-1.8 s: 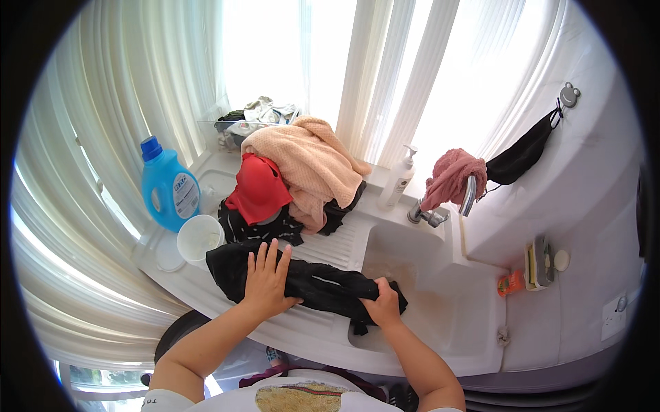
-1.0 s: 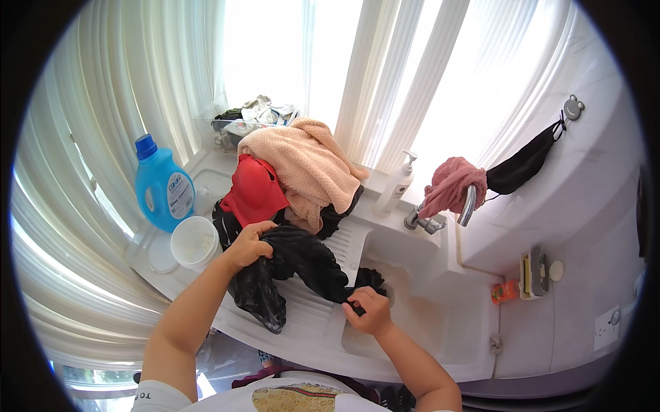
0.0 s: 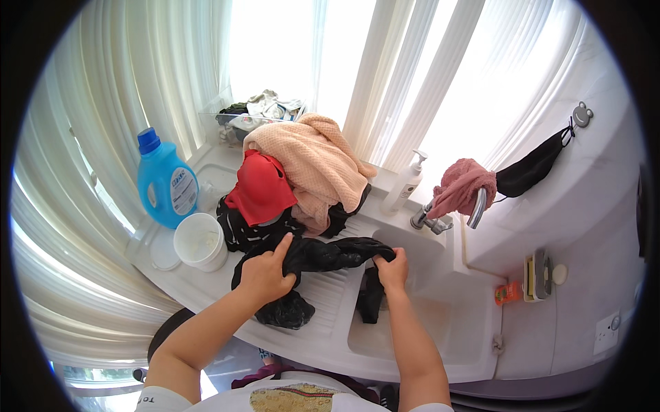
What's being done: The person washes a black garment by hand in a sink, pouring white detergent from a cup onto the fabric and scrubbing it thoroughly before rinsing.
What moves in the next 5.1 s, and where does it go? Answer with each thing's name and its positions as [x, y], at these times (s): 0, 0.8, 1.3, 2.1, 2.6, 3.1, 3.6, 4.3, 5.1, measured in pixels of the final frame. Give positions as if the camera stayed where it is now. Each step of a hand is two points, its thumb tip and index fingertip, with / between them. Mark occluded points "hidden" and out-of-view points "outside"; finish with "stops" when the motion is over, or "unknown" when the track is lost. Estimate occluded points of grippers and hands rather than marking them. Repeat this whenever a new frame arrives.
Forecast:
black garment: [315, 256] [319, 278] [306, 293] [315, 279] [320, 280] [323, 285] [321, 300] [322, 275] [345, 281]
left hand: [289, 277]/[286, 237] [316, 297]/[311, 258] [297, 300]/[294, 290] [319, 245]/[308, 242] [316, 263]/[309, 253] [317, 281]/[314, 272] [323, 293]/[311, 292] [295, 284]/[277, 268] [306, 303]/[296, 284]
right hand: [376, 256]/[389, 252] [315, 307]/[330, 275] [319, 331]/[321, 312] [319, 263]/[329, 248] [316, 284]/[324, 259] [319, 293]/[326, 270] [318, 317]/[324, 287] [349, 257]/[359, 245] [295, 284]/[310, 278]

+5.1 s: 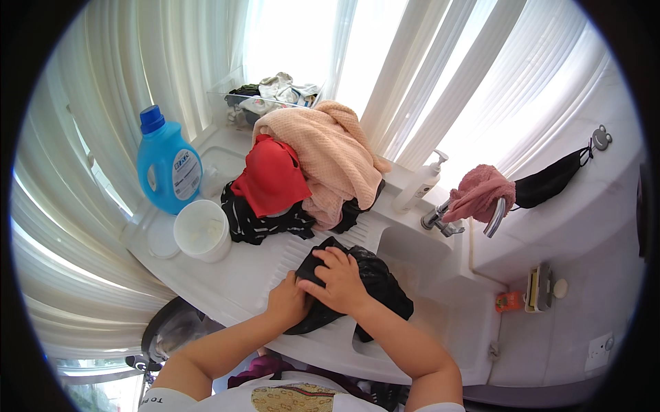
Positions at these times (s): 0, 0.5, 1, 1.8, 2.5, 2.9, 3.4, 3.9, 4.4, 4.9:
black garment: [356, 280] [359, 285] [360, 286] [353, 288] [359, 294] [354, 295] [358, 290] [342, 292] [336, 283] [337, 288]
left hand: [314, 300]/[304, 279] [312, 303]/[309, 281] [306, 305]/[306, 288] [302, 310]/[302, 295] [296, 324]/[296, 296] [292, 323]/[291, 295] [291, 320]/[292, 295] [338, 281]/[339, 232] [337, 259]/[329, 247] [347, 242]/[338, 238]
right hand: [305, 281]/[321, 275] [311, 284]/[319, 280] [304, 284]/[313, 282] [299, 288]/[307, 287] [315, 258]/[320, 263] [305, 282]/[312, 288] [304, 265]/[312, 270] [354, 284]/[370, 268] [341, 262]/[355, 244] [346, 264]/[358, 259]

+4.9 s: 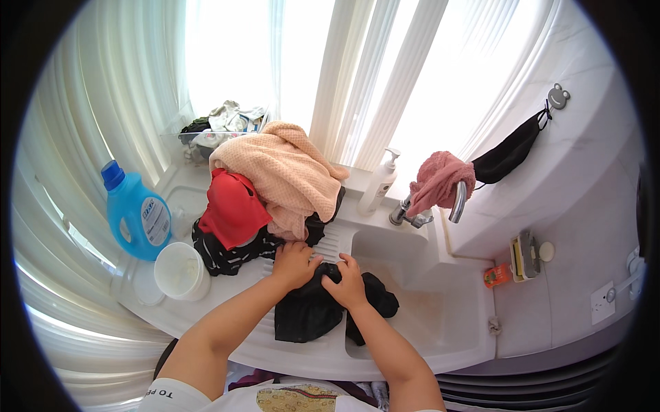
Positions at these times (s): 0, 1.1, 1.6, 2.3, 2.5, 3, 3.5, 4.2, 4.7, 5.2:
black garment: [320, 301] [330, 309] [328, 314] [358, 308] [420, 313] [399, 312] [397, 312] [403, 307] [386, 305] [395, 278]
left hand: [319, 256]/[311, 254] [323, 326]/[315, 304] [323, 335]/[322, 300] [328, 323]/[342, 294] [383, 320]/[396, 294] [371, 287]/[380, 269] [375, 296]/[373, 276] [389, 271]/[393, 267] [366, 307]/[375, 276] [357, 275]/[359, 259]
right hand: [323, 277]/[334, 270] [319, 330]/[333, 296] [320, 336]/[325, 310] [383, 326]/[384, 315] [458, 315]/[453, 306] [409, 313]/[413, 299] [366, 304]/[377, 282] [410, 294]/[401, 295] [394, 308]/[396, 290] [420, 280]/[426, 249]

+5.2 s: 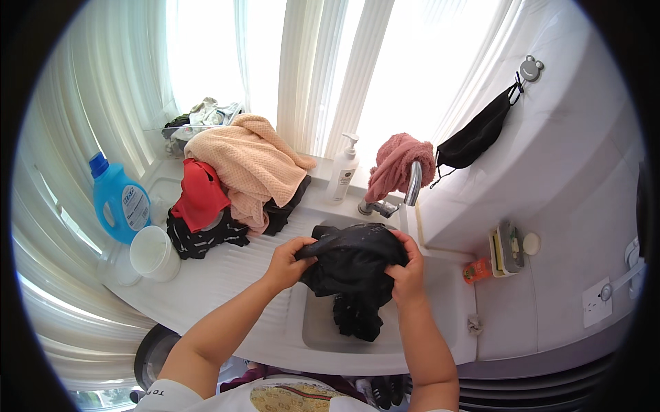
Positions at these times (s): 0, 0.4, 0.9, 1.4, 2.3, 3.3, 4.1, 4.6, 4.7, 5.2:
black garment: [353, 266] [278, 284] [280, 296] [280, 286] [273, 287] [290, 287] [288, 302] [288, 303] [301, 296] [306, 296]
left hand: [315, 262]/[318, 246] [253, 271]/[259, 256] [270, 292]/[260, 271] [269, 275]/[258, 266] [263, 292]/[250, 282] [268, 280]/[252, 269] [261, 316]/[252, 294] [264, 317]/[259, 299] [264, 282]/[259, 281] [263, 278]/[258, 275]
right hand: [379, 269]/[385, 235] [280, 279]/[296, 246] [274, 308]/[284, 277] [262, 292]/[275, 262] [261, 303]/[274, 272] [259, 298]/[264, 267] [259, 332]/[260, 299] [262, 330]/[266, 301] [261, 307]/[272, 285] [262, 306]/[268, 276]

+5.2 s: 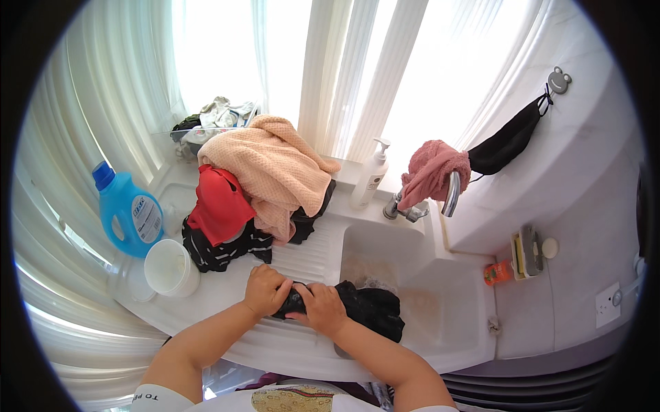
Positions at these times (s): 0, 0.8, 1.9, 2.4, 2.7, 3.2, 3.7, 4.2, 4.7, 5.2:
black garment: [335, 304] [369, 288] [295, 304] [314, 298] [302, 291] [314, 291] [320, 292] [323, 299] [324, 299] [324, 293]
left hand: [290, 288]/[284, 286] [363, 287]/[364, 266] [257, 305]/[232, 278] [286, 293]/[277, 290] [286, 285]/[283, 275] [294, 306]/[284, 297] [295, 311]/[289, 289] [300, 333]/[284, 324] [306, 325]/[298, 303] [316, 303]/[302, 285]
right hand: [289, 317]/[295, 286] [371, 301]/[380, 266] [290, 294]/[298, 263] [286, 314]/[290, 298] [288, 301]/[296, 273] [292, 313]/[300, 293] [291, 322]/[291, 296] [292, 333]/[291, 308] [298, 327]/[304, 297] [329, 297]/[328, 268]

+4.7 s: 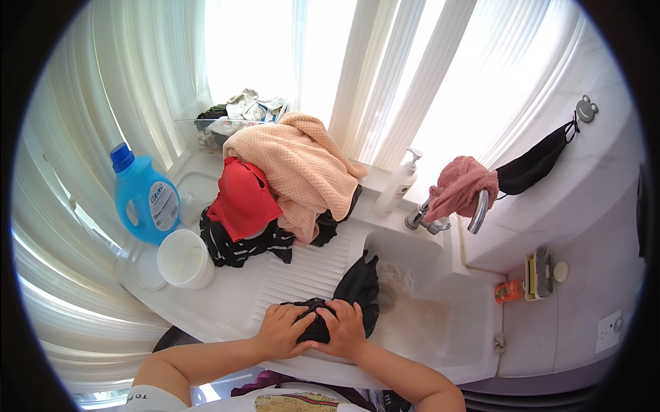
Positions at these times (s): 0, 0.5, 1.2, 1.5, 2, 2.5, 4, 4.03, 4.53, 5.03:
black garment: [340, 304] [340, 298] [390, 308] [338, 288] [347, 312] [350, 308] [328, 295] [329, 296] [307, 289] [321, 286]
left hand: [319, 329]/[313, 306] [331, 307]/[318, 288] [381, 258]/[385, 273] [313, 272]/[319, 265] [307, 320]/[299, 313] [306, 316]/[304, 304] [293, 289]/[296, 271] [292, 293]/[296, 275] [281, 256]/[274, 243] [311, 284]/[299, 271]
right hand: [310, 330]/[321, 300] [344, 302]/[347, 273] [403, 311]/[395, 284] [350, 314]/[356, 282] [308, 313]/[315, 300] [312, 325]/[317, 304] [339, 310]/[352, 278] [343, 310]/[355, 284] [315, 276]/[323, 268] [305, 296]/[319, 270]

